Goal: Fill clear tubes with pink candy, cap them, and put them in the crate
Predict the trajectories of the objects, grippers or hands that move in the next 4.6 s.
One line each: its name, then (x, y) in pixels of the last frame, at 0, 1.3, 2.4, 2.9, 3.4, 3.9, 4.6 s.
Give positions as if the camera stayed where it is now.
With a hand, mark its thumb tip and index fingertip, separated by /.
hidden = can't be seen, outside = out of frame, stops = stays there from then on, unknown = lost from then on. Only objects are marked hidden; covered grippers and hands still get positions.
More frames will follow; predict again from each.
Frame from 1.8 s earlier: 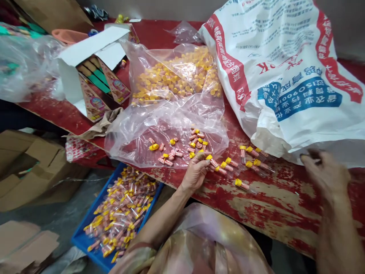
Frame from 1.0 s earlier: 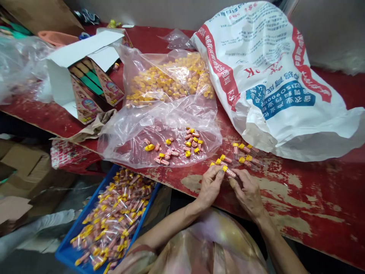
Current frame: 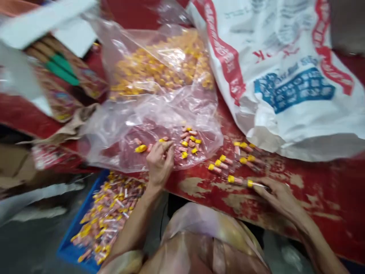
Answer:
pink candy with yellow cap: hidden hidden hidden (150, 141) (215, 163) (220, 160) (228, 170)
clear plastic tube: hidden hidden hidden hidden hidden (252, 157) (234, 174)

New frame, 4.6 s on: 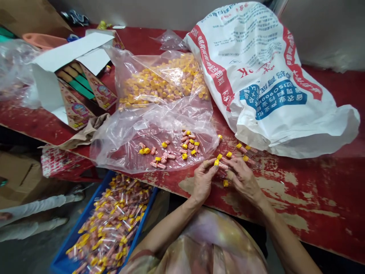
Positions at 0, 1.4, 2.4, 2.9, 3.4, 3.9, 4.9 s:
pink candy with yellow cap: (220, 164) (257, 194) hidden hidden hidden hidden hidden
bunch of yellow-capped candy tubes: (226, 158) (226, 158) (236, 181) (217, 181) (192, 182) (133, 207) (104, 236)
left hand: (218, 165)/(216, 159) (217, 174)/(222, 169) (228, 166)/(227, 162) unknown
right hand: (230, 171)/(222, 161) (257, 195)/(258, 196) unknown

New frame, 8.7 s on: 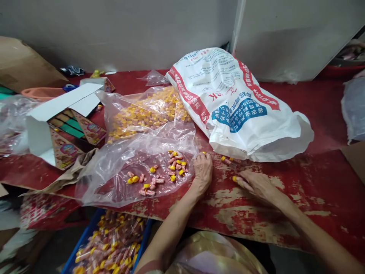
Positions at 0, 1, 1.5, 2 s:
bunch of yellow-capped candy tubes: (228, 161) (224, 166) (218, 170) (152, 197)
left hand: (205, 159)/(207, 157) (214, 181)/(214, 172) (218, 185)/(214, 174) (131, 219)/(136, 203)

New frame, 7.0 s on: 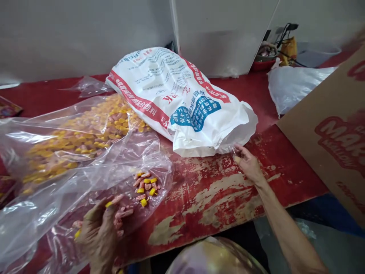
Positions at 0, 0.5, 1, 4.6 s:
pink candy with yellow cap: (113, 202) (192, 191) (195, 193) (190, 179)
clear plastic tube: (234, 151) (213, 182) (208, 190) (193, 179)
left hand: (118, 201)/(111, 196) (186, 195)/(183, 190) (189, 199)/(185, 197) (111, 198)/(116, 192)
right hand: (234, 155)/(232, 145) (213, 190)/(209, 179) (206, 196)/(211, 187) unknown

